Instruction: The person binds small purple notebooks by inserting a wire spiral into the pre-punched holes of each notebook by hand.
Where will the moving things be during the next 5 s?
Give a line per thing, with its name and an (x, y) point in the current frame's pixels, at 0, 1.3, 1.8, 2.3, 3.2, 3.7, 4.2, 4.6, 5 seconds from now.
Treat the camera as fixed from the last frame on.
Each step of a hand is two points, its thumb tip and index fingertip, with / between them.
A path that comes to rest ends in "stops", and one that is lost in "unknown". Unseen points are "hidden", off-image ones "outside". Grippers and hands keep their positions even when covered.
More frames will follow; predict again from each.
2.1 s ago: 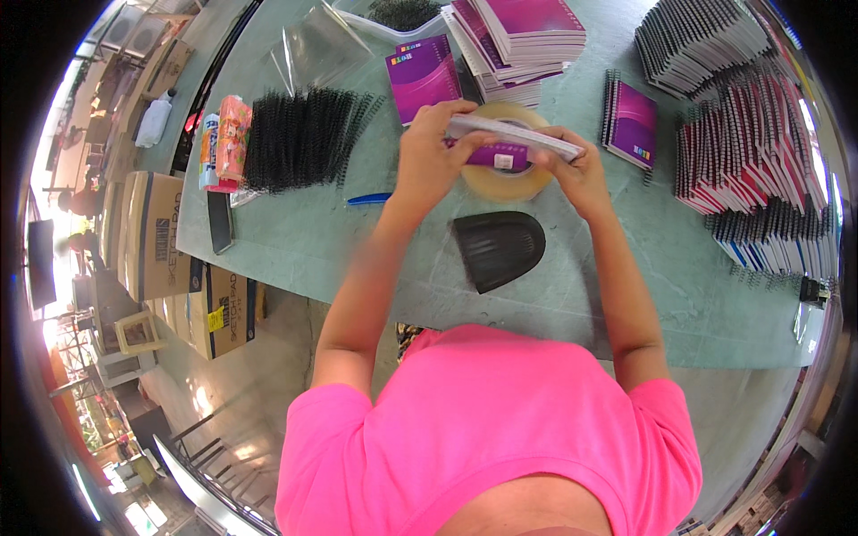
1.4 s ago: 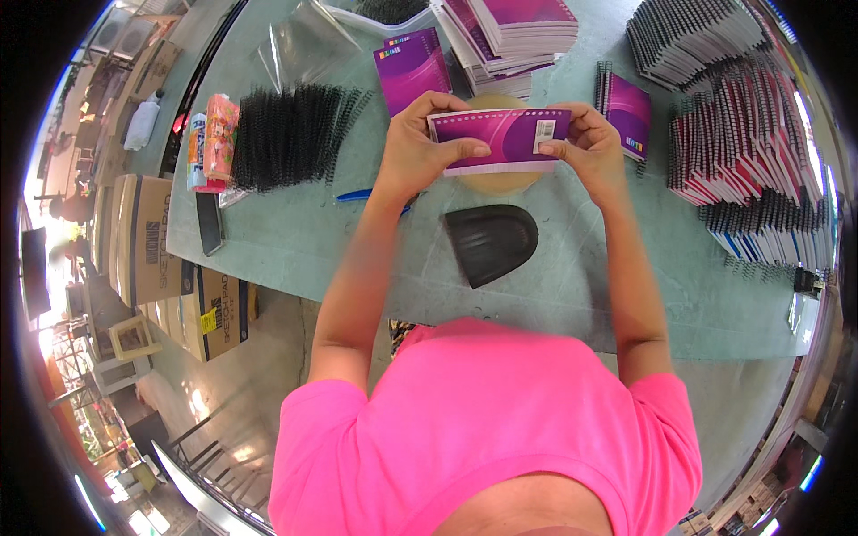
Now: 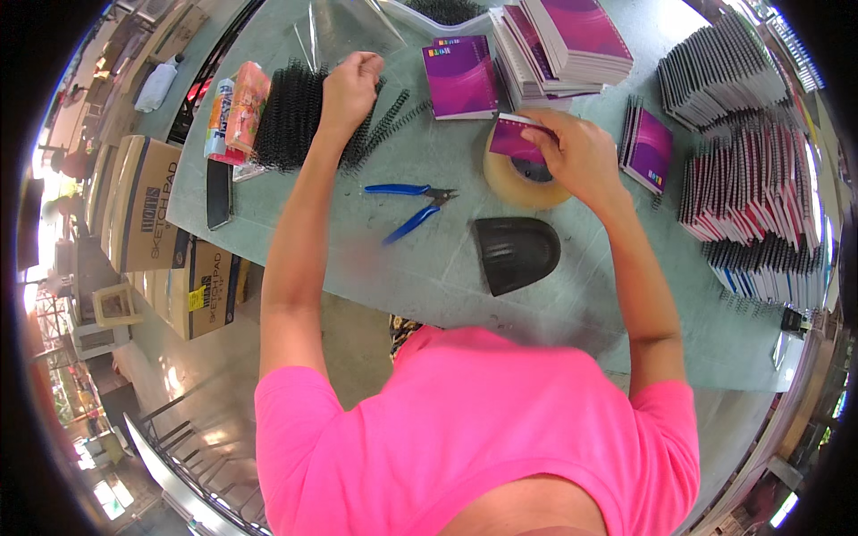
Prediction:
small purple notebook: (528, 141) (521, 157) (555, 145) (555, 149) (588, 157) (592, 161) (561, 145) (531, 140) (533, 142)
black rounded rubber pad: (516, 252) (516, 252) (485, 126) (500, 119) (565, 157) (564, 135) (534, 247) stops
black wire spiral: hidden (494, 128) hidden hidden hidden hidden (525, 120) (530, 129) (530, 130)
left hand: (386, 74)/(378, 74) (497, 146)/(491, 131) (487, 167)/(486, 126) (498, 131)/(519, 106) (546, 136)/(571, 111) (558, 130)/(573, 104) (587, 165)/(598, 143) (597, 175)/(596, 166) (593, 171)/(603, 165)
right hand: (527, 134)/(525, 121) (510, 131)/(516, 119) (568, 147)/(562, 131) (564, 151)/(559, 134) (563, 161)/(557, 141) (561, 164)/(552, 141) (569, 165)/(563, 151) (578, 174)/(571, 166) (575, 173)/(574, 161)

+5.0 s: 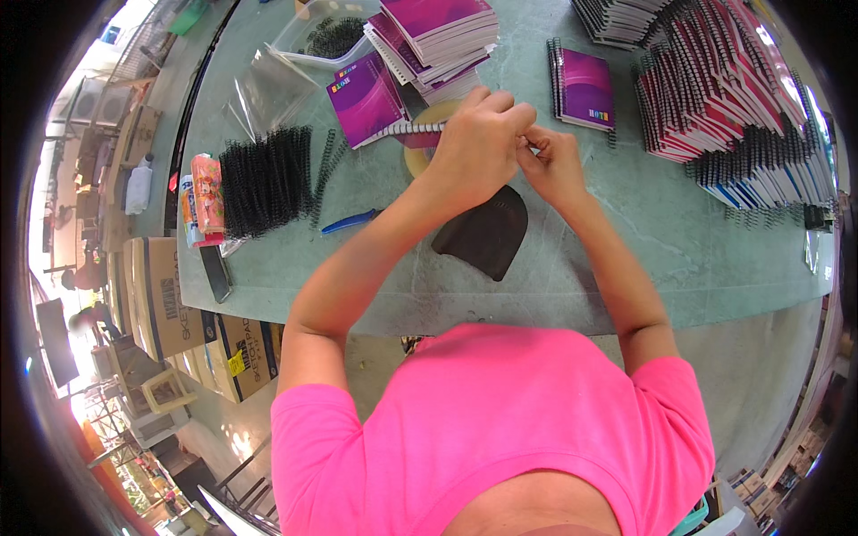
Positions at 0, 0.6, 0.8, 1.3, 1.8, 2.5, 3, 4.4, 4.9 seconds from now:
small purple notebook: (432, 138) (583, 59) (595, 82) (585, 84) stops
small purple notebook: (366, 103) (366, 103) (366, 103) (365, 92) (441, 162) (422, 132) (418, 134) (416, 142) (463, 127)
black rounded rubber pad: (484, 233) (484, 233) (484, 233) (484, 233) (484, 233) (484, 233) (484, 233) (484, 233) (375, 141)
black wire spiral: (426, 127) (622, 77) (569, 84) (557, 79) stops
black wire spiral: hidden hidden hidden hidden hidden (311, 147) (409, 158) (370, 144) (377, 138)
left hand: (512, 138)/(520, 127) (572, 153)/(580, 111) (509, 152)/(512, 118) (388, 121)/(381, 97) (396, 171)/(403, 150) (316, 138)/(304, 134) (407, 174)/(411, 133) (379, 151)/(368, 138) (408, 167)/(377, 123)
right hand: (507, 145)/(504, 132) (600, 81)/(598, 59) (607, 99)/(616, 78) (613, 97)/(622, 77) (471, 153)/(453, 106) (425, 130)/(421, 120) (420, 126)/(414, 115) (411, 134)/(407, 118) (488, 118)/(481, 107)

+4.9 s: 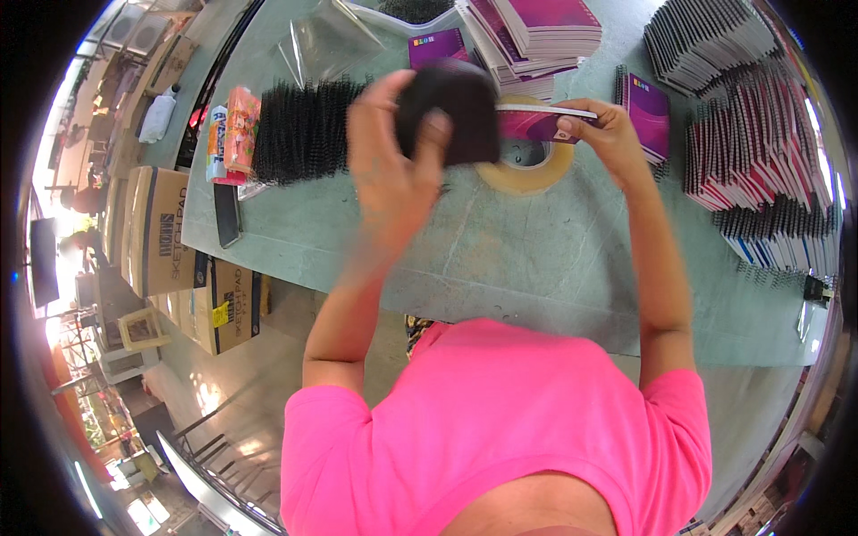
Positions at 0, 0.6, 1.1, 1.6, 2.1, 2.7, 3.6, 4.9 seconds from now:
small purple notebook: (534, 125) (522, 128) (520, 124) (522, 125) (518, 126) (534, 137) (551, 147) (547, 132)
black rounded rubber pad: (450, 115) (485, 206) (501, 231) (501, 231) (473, 212) (497, 144) (515, 154) (540, 265)
black wire spiral: (442, 114) (450, 109) (449, 109) (481, 107) (446, 108) hidden hidden (546, 126)
left hand: (473, 150)/(455, 98) (482, 170)/(491, 148) (510, 172)/(516, 147) (479, 116)/(472, 106) (474, 199)/(466, 163) (479, 106)/(479, 90) (511, 123)/(509, 102) (531, 137)/(534, 119)
right hand: (554, 122)/(547, 110) (548, 128)/(541, 113) (536, 130)/(532, 112) (537, 131)/(531, 112) (541, 120)/(536, 109) (541, 124)/(536, 116) (550, 146)/(546, 124) (561, 139)/(554, 123)

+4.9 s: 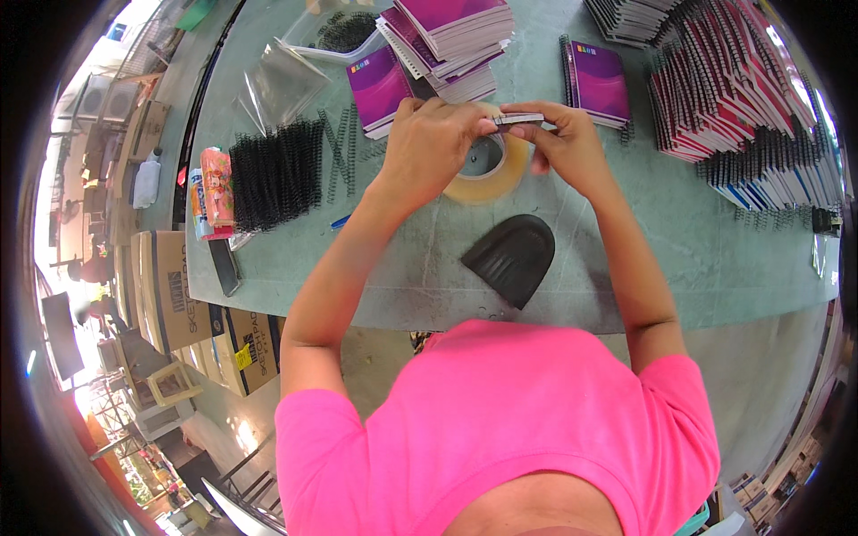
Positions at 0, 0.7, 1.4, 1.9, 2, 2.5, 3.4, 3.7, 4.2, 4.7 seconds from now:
small purple notebook: (499, 125) (493, 126) (487, 129) (480, 128) (481, 121) (487, 129) (496, 131) (471, 124) (434, 125) (571, 113)
black wire spiral: (493, 119) (480, 118) (483, 117) (473, 119) (473, 116) (481, 116) (491, 110) (429, 112) (429, 112) (572, 101)
left hand: (481, 134)/(480, 116) (479, 127)/(470, 104) (488, 127)/(480, 115) (476, 120)/(466, 103) (481, 123)/(473, 100) (483, 123)/(466, 100) (505, 114)/(490, 93) (527, 124)/(521, 105) (530, 135)/(534, 119) (545, 135)/(541, 114)
right hand: (513, 128)/(505, 114) (502, 124)/(496, 112) (502, 126)/(496, 112) (494, 128)/(492, 114) (495, 124)/(495, 108) (496, 119)/(492, 107) (524, 123)/(518, 111) (525, 127)/(521, 122) (526, 133)/(525, 126) (591, 124)/(581, 91)

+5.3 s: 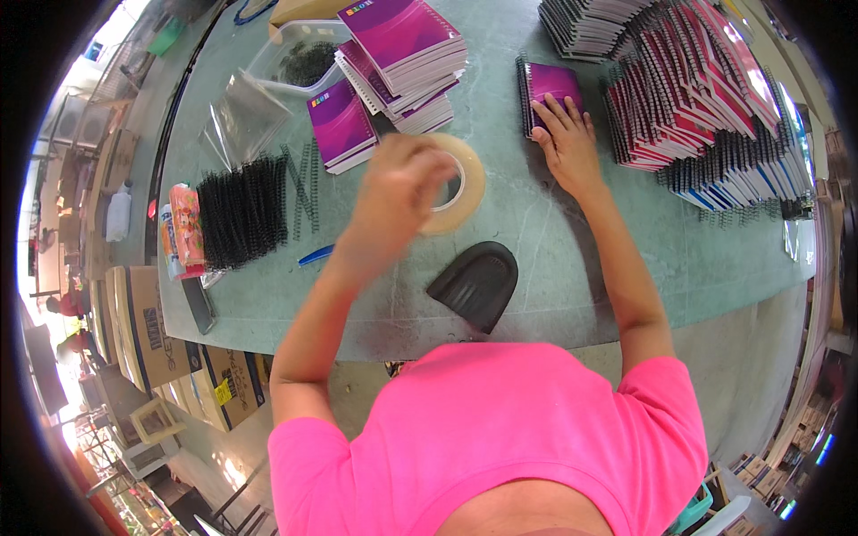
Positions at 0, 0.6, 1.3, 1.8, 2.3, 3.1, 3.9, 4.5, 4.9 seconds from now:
small purple notebook: (342, 122) (326, 126) (407, 179) (400, 182) (400, 172) (402, 178) (403, 182) (397, 190) (434, 172)
black rounded rubber pad: (476, 284) (476, 284) (476, 284) (476, 284) (476, 284) (476, 284) (476, 284) (476, 284) (471, 267)
black wire spiral: hidden hidden hidden (294, 191) (325, 182) (361, 176) (350, 187) (369, 172) (344, 183)
left hand: (435, 175)/(437, 158) (316, 175)/(319, 158) (333, 184)/(318, 189) (291, 147)/(289, 149) (327, 191)/(326, 169) (365, 185)/(362, 172) (366, 177)/(358, 170) (387, 196)/(366, 183) (451, 250)/(444, 215)
right hand: (531, 131)/(535, 104) (517, 134)/(528, 89) (417, 184)/(431, 169) (403, 173)/(397, 164) (405, 166)/(398, 155) (407, 172)/(385, 161) (408, 175)/(388, 168) (383, 172)/(377, 153) (454, 167)/(450, 149)

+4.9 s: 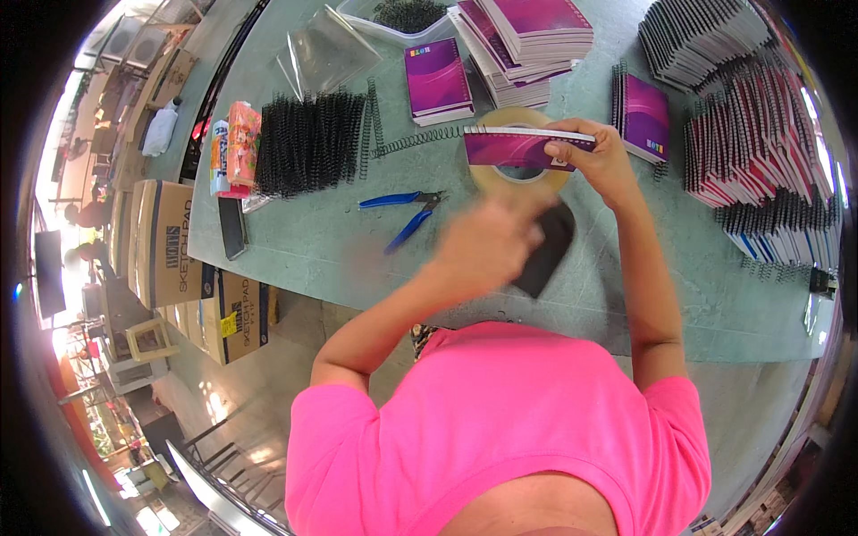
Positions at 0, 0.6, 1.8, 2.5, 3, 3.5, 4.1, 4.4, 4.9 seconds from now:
small purple notebook: (526, 147) (527, 152) (506, 148) (518, 159) (505, 149) (550, 153) (510, 151) (536, 151) (502, 153)
black rounded rubber pad: (543, 248) (468, 139) (519, 246) (521, 268) (529, 273) (523, 170) (523, 281) (515, 279) (515, 279)
black wire spiral: (429, 137) hidden (454, 132) (410, 149) (467, 140) (471, 143) (475, 147) (533, 138) (467, 132)
left hand: (525, 227)/(527, 191) (465, 133)/(468, 107) (524, 210)/(518, 189) (509, 160)/(496, 148) (529, 259)/(541, 222) (492, 142)/(493, 104) (536, 243)/(538, 215) (535, 146)/(531, 124) (568, 158)/(565, 136)
right hand: (544, 148)/(541, 130) (538, 157)/(530, 136) (535, 154)/(530, 134) (544, 157)/(545, 139) (530, 153)/(528, 140) (553, 131)/(529, 137) (537, 149)/(526, 134) (548, 148)/(542, 140) (559, 154)/(550, 156)

